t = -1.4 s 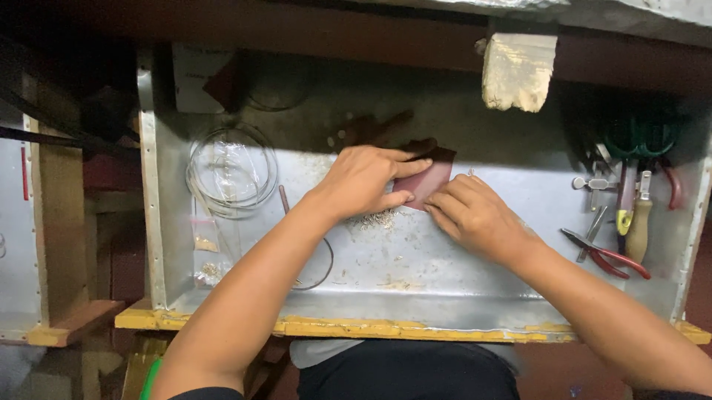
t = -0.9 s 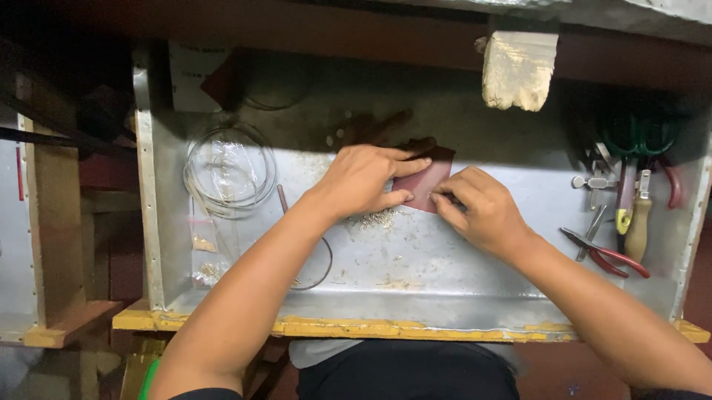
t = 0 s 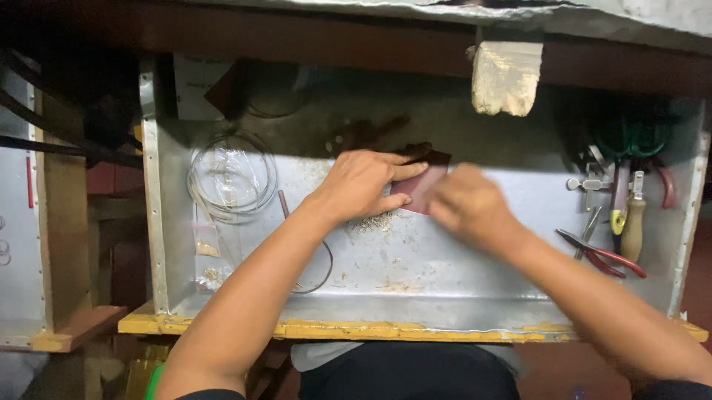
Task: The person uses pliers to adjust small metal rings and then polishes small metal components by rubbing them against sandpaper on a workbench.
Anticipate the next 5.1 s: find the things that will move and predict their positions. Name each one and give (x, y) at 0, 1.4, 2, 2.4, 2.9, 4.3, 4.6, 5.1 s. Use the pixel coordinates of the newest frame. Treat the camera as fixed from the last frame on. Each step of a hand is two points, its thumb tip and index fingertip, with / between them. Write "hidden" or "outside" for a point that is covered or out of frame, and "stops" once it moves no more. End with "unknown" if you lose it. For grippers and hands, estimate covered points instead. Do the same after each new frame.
small silver metal component: (429, 202) (425, 209) (426, 209) (425, 208) (429, 211) (419, 207) (407, 226) (417, 198)
right hand: (424, 198)/(434, 196) (424, 211)/(428, 208) (431, 209)/(431, 206) (428, 205)/(431, 205) (434, 200)/(435, 214) (422, 205)/(423, 203) (407, 224)/(413, 223) (433, 189)/(438, 187)

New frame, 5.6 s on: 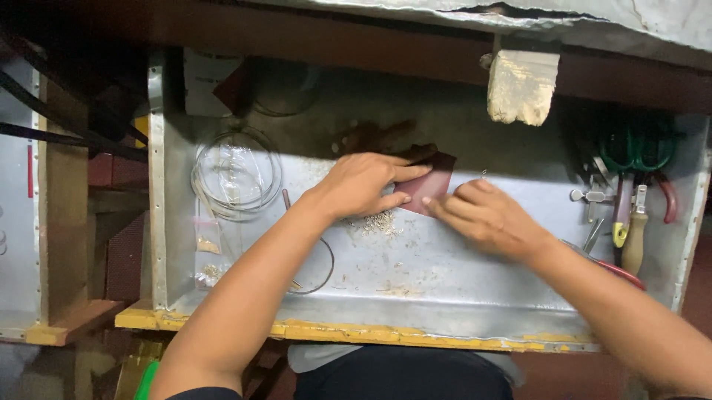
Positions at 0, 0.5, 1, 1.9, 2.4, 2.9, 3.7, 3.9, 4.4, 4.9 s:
small silver metal component: (426, 201) (421, 203) (424, 202) (438, 176) (433, 193) (422, 195) (437, 173) (437, 169) (442, 171) (443, 173)
right hand: (441, 214)/(434, 204) (440, 231)/(428, 212) (433, 211)/(428, 211) (452, 188)/(441, 181) (436, 193)/(438, 191) (440, 196)/(440, 196) (446, 200)/(438, 192) (452, 187)/(443, 175) stops

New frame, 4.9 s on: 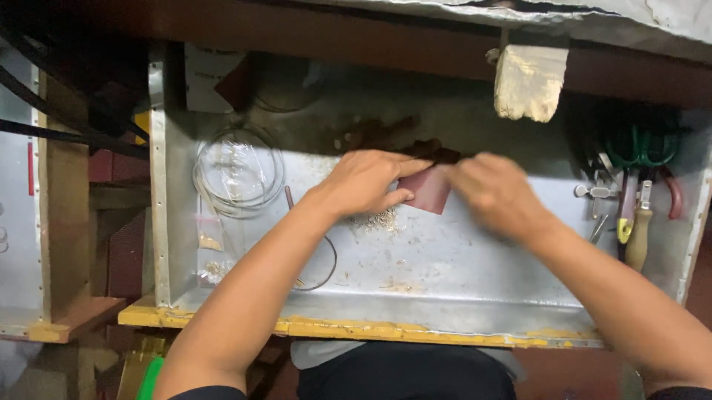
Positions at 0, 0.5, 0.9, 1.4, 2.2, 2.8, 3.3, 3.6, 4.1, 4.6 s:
small silver metal component: (447, 170) (439, 182) (440, 174) (435, 207) (445, 206) (423, 191) (415, 191) (424, 182) (414, 197) (416, 193)
right hand: (458, 182)/(447, 173) (445, 198)/(443, 197) (448, 189)/(441, 185) (439, 203)/(436, 208) (448, 206)/(446, 204) (427, 192)/(426, 193) (427, 200)/(418, 194) (453, 185)/(438, 174) (422, 202)/(422, 198) (419, 195)/(421, 193)

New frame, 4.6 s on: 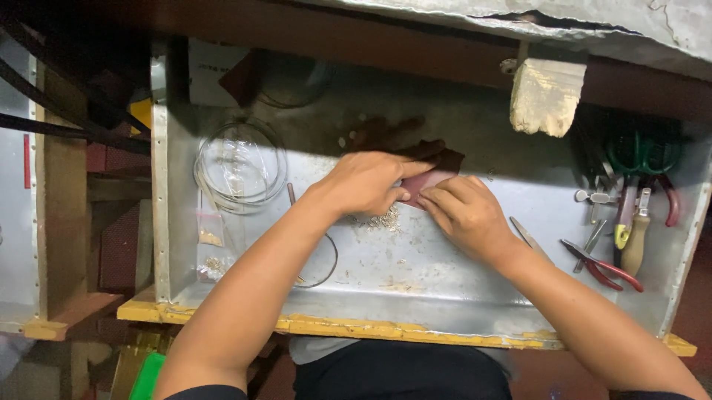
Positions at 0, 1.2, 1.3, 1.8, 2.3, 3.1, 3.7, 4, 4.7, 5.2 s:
small silver metal component: (419, 194) (439, 181) (437, 177) (438, 174) (440, 170) (430, 196) (424, 198) (425, 204) (442, 178) (431, 197)
right hand: (422, 197)/(424, 195) (445, 182)/(444, 181) (448, 178)/(450, 174) (439, 180)/(443, 177) (439, 177)/(445, 175) (434, 195)/(439, 195) (429, 209)/(430, 208) (441, 208)/(442, 210) (447, 194)/(450, 195) (432, 208)/(433, 208)

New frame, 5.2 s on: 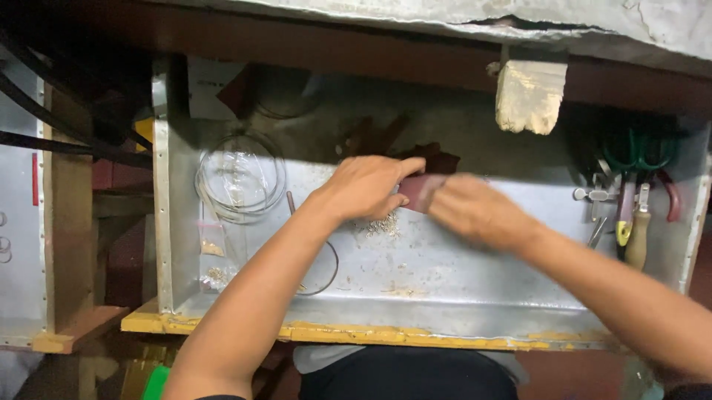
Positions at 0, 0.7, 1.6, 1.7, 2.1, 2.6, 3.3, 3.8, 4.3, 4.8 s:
small silver metal component: (428, 200) (433, 181) (429, 190) (429, 190) (425, 208) (424, 208) (417, 205) (435, 176) (443, 166) (427, 200)
right hand: (430, 211)/(431, 211) (436, 196)/(442, 201) (444, 186)/(443, 185) (441, 192)/(441, 190) (432, 218)/(432, 215) (430, 209)/(431, 205) (419, 207)/(428, 210) (433, 185)/(440, 176) (444, 171)/(454, 166) (429, 198)/(426, 197)

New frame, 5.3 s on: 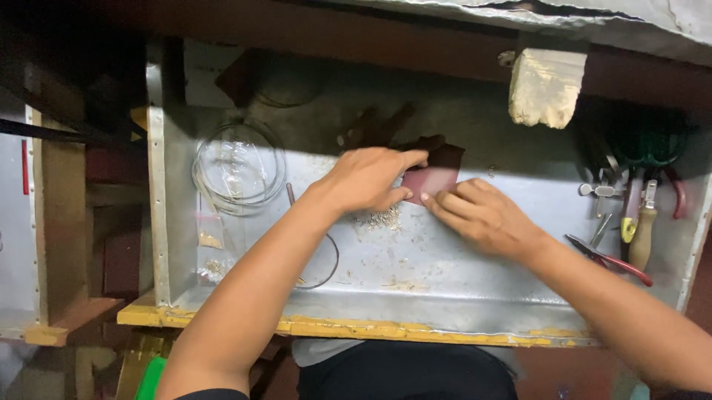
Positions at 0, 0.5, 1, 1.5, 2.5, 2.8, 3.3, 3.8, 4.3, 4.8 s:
small silver metal component: (425, 198) (431, 199) (440, 172) (447, 166) (422, 202) (448, 205) (442, 211) (472, 192) (472, 192) hidden
right hand: (440, 213)/(432, 202) (447, 209)/(432, 203) (453, 190)/(443, 181) (458, 179)/(455, 173) (430, 197)/(441, 194) (451, 204)/(457, 203) (441, 212)/(442, 206) (510, 173)/(509, 158) (526, 177)/(514, 168) (470, 201)/(466, 196)

